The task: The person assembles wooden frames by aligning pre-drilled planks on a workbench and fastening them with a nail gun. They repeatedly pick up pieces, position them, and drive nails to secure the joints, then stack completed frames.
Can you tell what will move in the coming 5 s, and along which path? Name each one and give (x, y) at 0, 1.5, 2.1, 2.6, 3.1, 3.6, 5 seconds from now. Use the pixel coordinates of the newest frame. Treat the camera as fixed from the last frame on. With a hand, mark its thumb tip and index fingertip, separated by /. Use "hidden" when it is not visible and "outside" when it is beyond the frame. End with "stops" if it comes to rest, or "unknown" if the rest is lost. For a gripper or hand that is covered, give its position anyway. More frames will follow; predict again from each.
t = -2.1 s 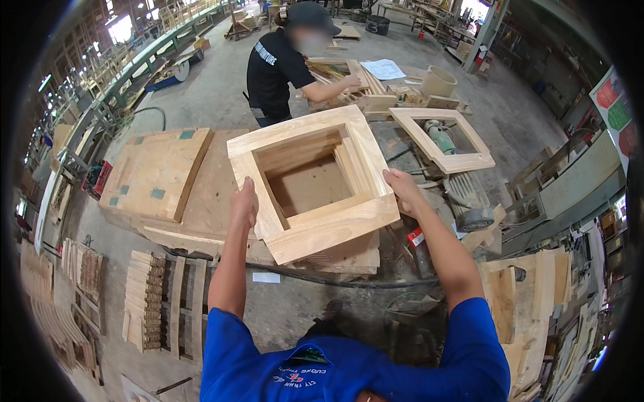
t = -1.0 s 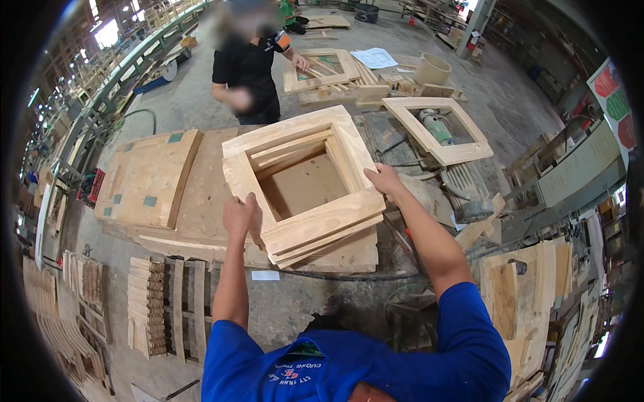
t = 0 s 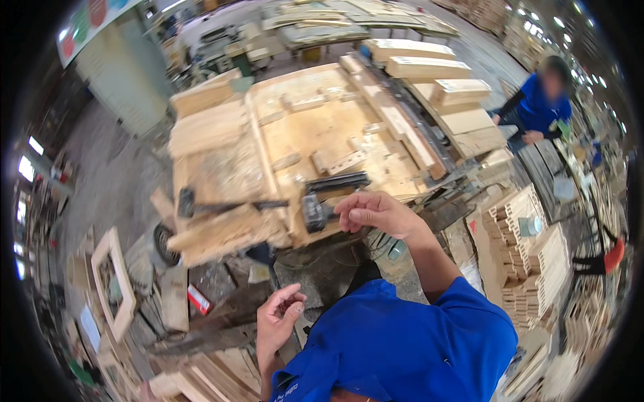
long curved wooden plank: hidden (374, 96) (293, 156) (286, 168) (279, 160) (278, 163) (269, 148)
left hand: (300, 304)/(295, 286) (382, 117)/(365, 112) (312, 142)/(298, 138) (320, 160)/(310, 160) (317, 175)/(311, 175) (315, 181)/(311, 180) (281, 187)/(287, 191)
right hand: (354, 213)/(339, 208) (377, 156)/(371, 150) (283, 128)/(286, 130) (277, 127)/(283, 130) (252, 118)/(250, 115) (246, 133)/(245, 122) (348, 159)/(328, 144)

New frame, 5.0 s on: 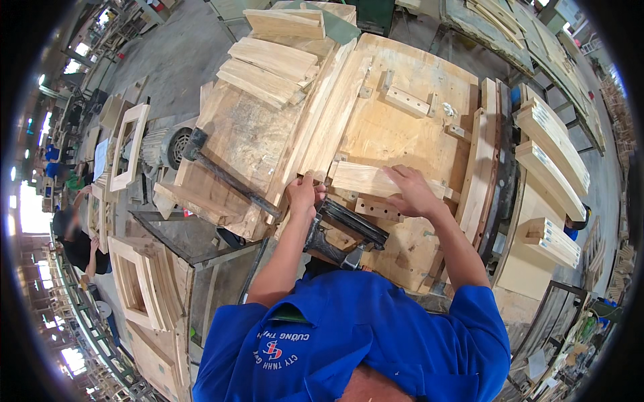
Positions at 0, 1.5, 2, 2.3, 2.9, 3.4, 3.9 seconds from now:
long curved wooden plank: (335, 116) (336, 122) (336, 122) (336, 122) (336, 122) (336, 122) (339, 103)
short tenoned wooden plank: (370, 181) (382, 190) stops
short tenoned wooden plank: hidden hidden hidden (366, 130) (393, 158) (399, 156) (421, 86)
left hand: (310, 171)/(314, 178) (305, 188)/(309, 189) (338, 166)/(340, 158) (347, 126)/(346, 113) (385, 138)/(384, 139) (372, 129)/(373, 133) (350, 120)/(345, 103)
right hand: (392, 200)/(386, 168) (336, 131)/(342, 104) (329, 70)/(328, 67) (438, 138)/(414, 143) (419, 152)/(396, 161) (413, 146)/(386, 155) (416, 97)/(425, 77)

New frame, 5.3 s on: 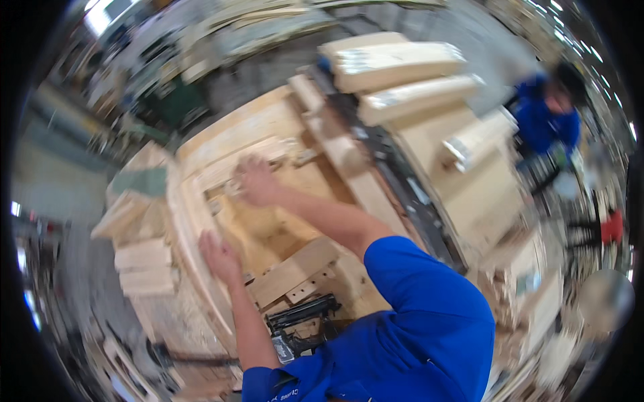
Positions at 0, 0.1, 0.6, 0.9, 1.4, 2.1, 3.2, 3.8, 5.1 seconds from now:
long curved wooden plank: (204, 231) (201, 250) (216, 254) stops
slotted wooden side plank: hidden (467, 132) (477, 142) (485, 156) (390, 204) (327, 185) (324, 183) (324, 183) (309, 192)
left hand: (221, 245)/(207, 232) (217, 253)/(203, 244) (270, 215)/(260, 205) (282, 219)/(277, 211) (376, 222)/(372, 206) (312, 176)/(317, 180) (315, 174)/(317, 179) (316, 174)/(319, 179) (289, 221)/(287, 224)
right hand: (237, 197)/(234, 173) (264, 233)/(261, 212) (477, 137)/(472, 148) (486, 147)/(480, 150) (393, 235)/(400, 198) (312, 261)/(308, 234) (302, 288)/(295, 254) (303, 286)/(296, 253) (308, 292)/(291, 255)

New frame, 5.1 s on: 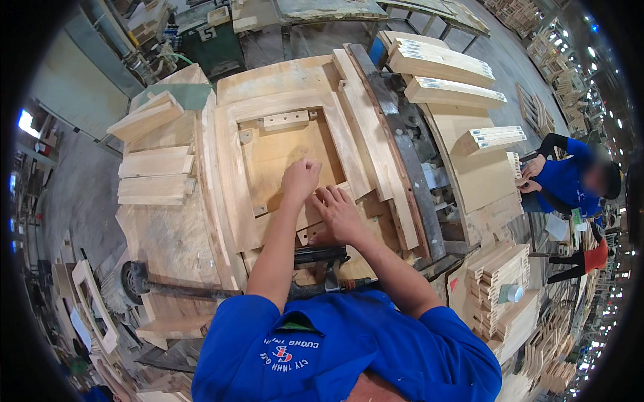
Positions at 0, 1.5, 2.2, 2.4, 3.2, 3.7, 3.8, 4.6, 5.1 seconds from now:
pneumatic nail gun: (320, 269) (320, 269) (320, 269) (320, 269) (299, 274) (385, 224) (391, 210) (387, 201) (356, 103)
left hand: (317, 164)/(312, 169) (316, 233)/(305, 199) (317, 233)/(307, 200) (317, 232)/(306, 199) (283, 201)/(280, 192) (353, 225)/(357, 225) (372, 221)/(375, 227) (374, 212)/(380, 217) (345, 128)/(340, 130)
right hand: (314, 238)/(311, 195) (334, 224)/(314, 192) (332, 221)/(314, 193) (331, 222)/(314, 192) (308, 300)/(297, 279) (378, 243)/(374, 230) (385, 219)/(379, 210) (380, 191)/(373, 193) (349, 87)/(345, 98)

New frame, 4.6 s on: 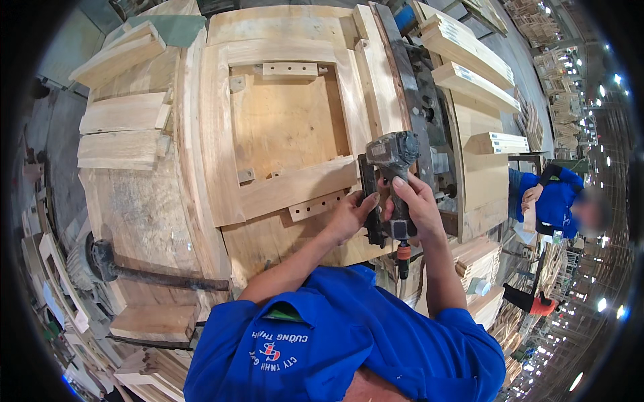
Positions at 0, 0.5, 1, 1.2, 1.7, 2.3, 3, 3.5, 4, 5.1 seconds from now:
pneumatic nail gun: (388, 183) (376, 67) (369, 62) (337, 50) (257, 49) (293, 98) (281, 186) (298, 217) (292, 249) (294, 250)
square wooden frame: hidden hidden hidden hidden hidden hidden hidden hidden (272, 122) (285, 98)
left hand: (375, 193)/(378, 198) (360, 94)/(351, 95) (358, 84)/(353, 86) (330, 76)/(323, 74) (259, 75)/(257, 76) (293, 126)/(282, 128) (289, 207)/(281, 208) (297, 220)/(297, 218) (271, 270)/(274, 271) (306, 286)/(305, 282)
right hand: (397, 179)/(385, 178) (383, 54)/(373, 63) (366, 42)/(359, 56) (337, 30)/(330, 45) (248, 26)/(248, 46) (294, 85)/(286, 95) (274, 186)/(269, 194) (300, 230)/(294, 216) (300, 278)/(286, 251) (372, 88)/(365, 85)

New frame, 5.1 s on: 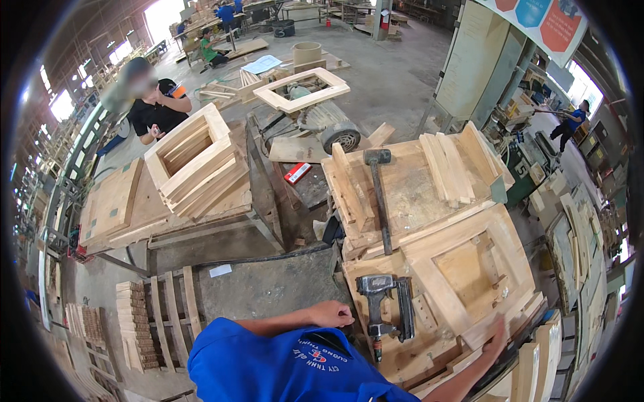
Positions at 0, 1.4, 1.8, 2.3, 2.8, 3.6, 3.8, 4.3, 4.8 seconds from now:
square wooden frame: (469, 271) (531, 193) (487, 158) (296, 87) (187, 140) (184, 152) stops
left hand: (352, 322)/(347, 323) (289, 109)/(285, 100) (297, 100)/(301, 103) (241, 104)/(253, 104) (157, 161)/(161, 162) (159, 166)/(156, 169) (177, 150)/(174, 153) (179, 144)/(174, 146) (220, 124)/(217, 118)
right hand: (497, 313)/(494, 313) (540, 327)/(547, 321) (520, 248)/(521, 238) (334, 125)/(342, 122) (226, 153)/(226, 151) (237, 189)/(241, 196) (254, 196)/(256, 203) (286, 208)/(286, 214) (287, 205)/(288, 210)

